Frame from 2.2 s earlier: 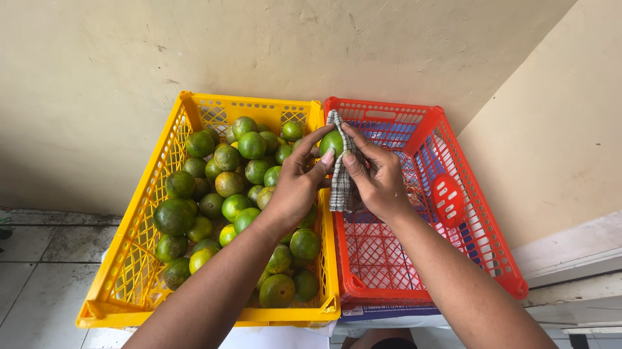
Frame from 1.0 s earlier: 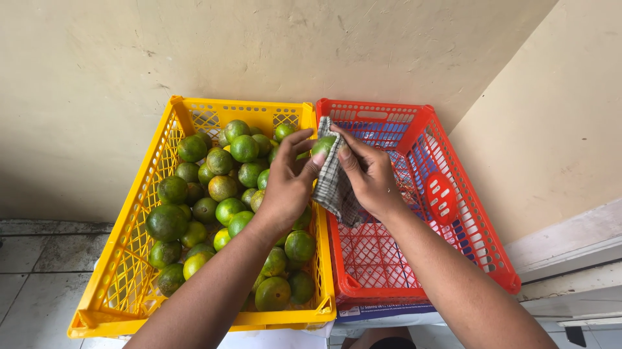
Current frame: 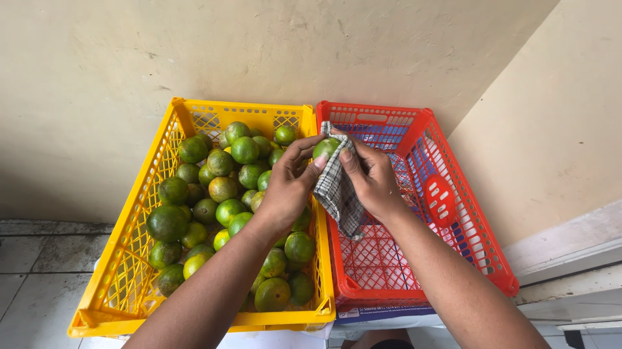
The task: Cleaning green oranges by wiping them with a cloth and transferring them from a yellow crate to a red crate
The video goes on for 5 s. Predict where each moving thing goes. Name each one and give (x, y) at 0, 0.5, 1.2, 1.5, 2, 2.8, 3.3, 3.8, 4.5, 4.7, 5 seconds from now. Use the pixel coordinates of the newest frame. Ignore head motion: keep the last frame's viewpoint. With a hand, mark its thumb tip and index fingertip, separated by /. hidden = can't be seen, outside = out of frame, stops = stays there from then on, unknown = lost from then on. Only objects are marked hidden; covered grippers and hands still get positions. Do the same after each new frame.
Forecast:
green orange: (327, 152) (322, 156) (313, 157) (312, 154) (314, 153) (323, 165) (318, 154) (318, 150) (317, 154) (322, 156) (318, 151)
gray checkered cloth: (338, 188) (333, 177) (325, 179) (328, 184) (325, 180) (335, 185) stops
left hand: (326, 156)/(326, 134) (326, 155)/(325, 135) (305, 145)/(310, 136) (305, 146)/(308, 134) (302, 145)/(310, 132) (326, 159)/(329, 148) (316, 156)/(318, 138) (309, 152)/(314, 135) (303, 147)/(313, 128) (309, 151)/(319, 130) (294, 143)/(312, 130)
right hand: (342, 152)/(331, 131) (338, 148)/(326, 133) (316, 166)/(305, 143) (320, 170)/(314, 139) (320, 169)/(311, 137) (342, 151)/(322, 134) (339, 152)/(325, 125) (337, 153)/(327, 127) (327, 163)/(323, 130) (343, 152)/(329, 129) (333, 165)/(331, 135)

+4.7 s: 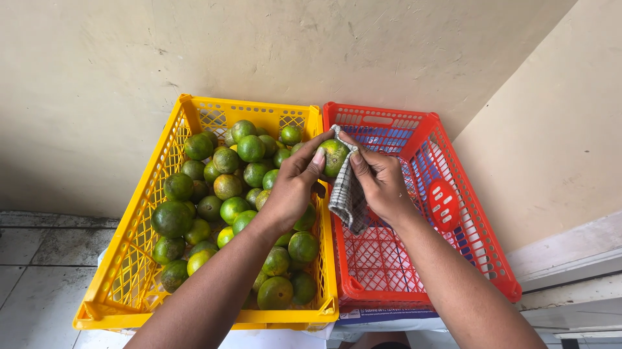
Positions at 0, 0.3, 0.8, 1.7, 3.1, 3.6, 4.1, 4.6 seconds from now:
green orange: (332, 157) (328, 152) (337, 158) (326, 157) (328, 166) (326, 169) (333, 162) (335, 155)
gray checkered cloth: (347, 189) (343, 188) (349, 190) (339, 192) (337, 197) (338, 199) (341, 199) (345, 192)
left hand: (319, 151)/(329, 131) (304, 144)/(322, 132) (327, 152)/(333, 143) (310, 143)/(323, 138) (322, 146)/(320, 148) (315, 144)/(314, 140) (322, 148)/(321, 140) (332, 154)/(332, 135)
right hand: (353, 154)/(340, 131) (343, 166)/(341, 137) (361, 149)/(339, 147) (335, 176)/(332, 139) (336, 171)/(329, 145) (330, 180)/(321, 154) (338, 169)/(334, 142) (348, 162)/(344, 134)

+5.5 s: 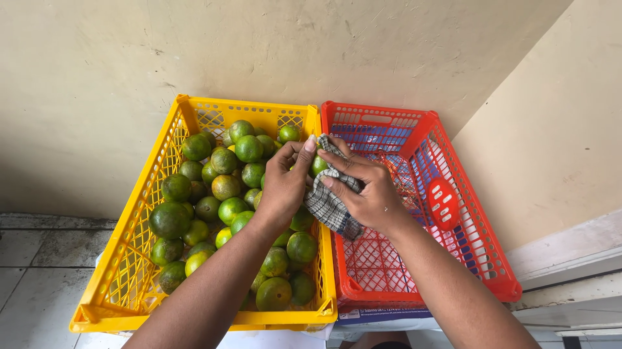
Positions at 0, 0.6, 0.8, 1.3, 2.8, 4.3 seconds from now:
gray checkered cloth: (330, 197) (337, 193) (338, 191) (335, 187) (344, 190) (334, 196)
left hand: (312, 143)/(318, 151) (323, 152)/(325, 140) (326, 153)/(328, 138) (308, 144)/(321, 138) (328, 155)/(333, 135) (324, 142)/(316, 153)
right hand: (326, 181)/(317, 152) (332, 173)/(323, 143) (332, 169)/(325, 135) (336, 163)/(323, 135) (344, 167)/(336, 134) (323, 191)/(324, 152)

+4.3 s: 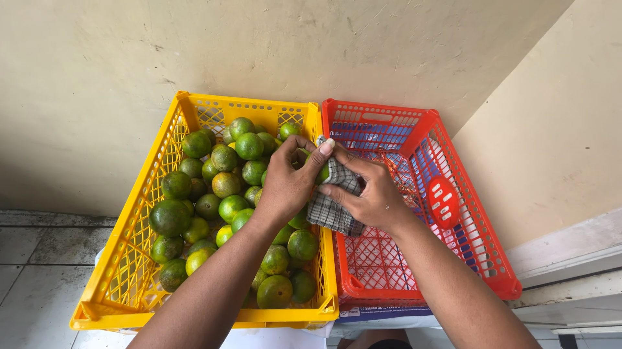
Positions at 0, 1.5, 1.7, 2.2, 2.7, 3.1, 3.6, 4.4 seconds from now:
green orange: (325, 170) (323, 156) (331, 153) (327, 160) (328, 160) (329, 162) (322, 184) (305, 282)
gray checkered cloth: (335, 194) (339, 191) (337, 192) (339, 194) (340, 198) (342, 194) (349, 199) (353, 191)
left hand: (325, 140)/(317, 151) (302, 134)/(321, 146) (327, 139)/(332, 140) (328, 153)/(333, 138) (331, 154)/(333, 145) (314, 146)/(330, 144) (327, 151)/(329, 163) (332, 165)/(333, 165)
right hand: (325, 188)/(325, 149) (334, 166)/(333, 131) (336, 163)/(339, 127) (326, 181)/(331, 137) (333, 171)/(333, 143) (343, 156)/(329, 141) (339, 171)/(329, 160) (356, 164)/(350, 146)

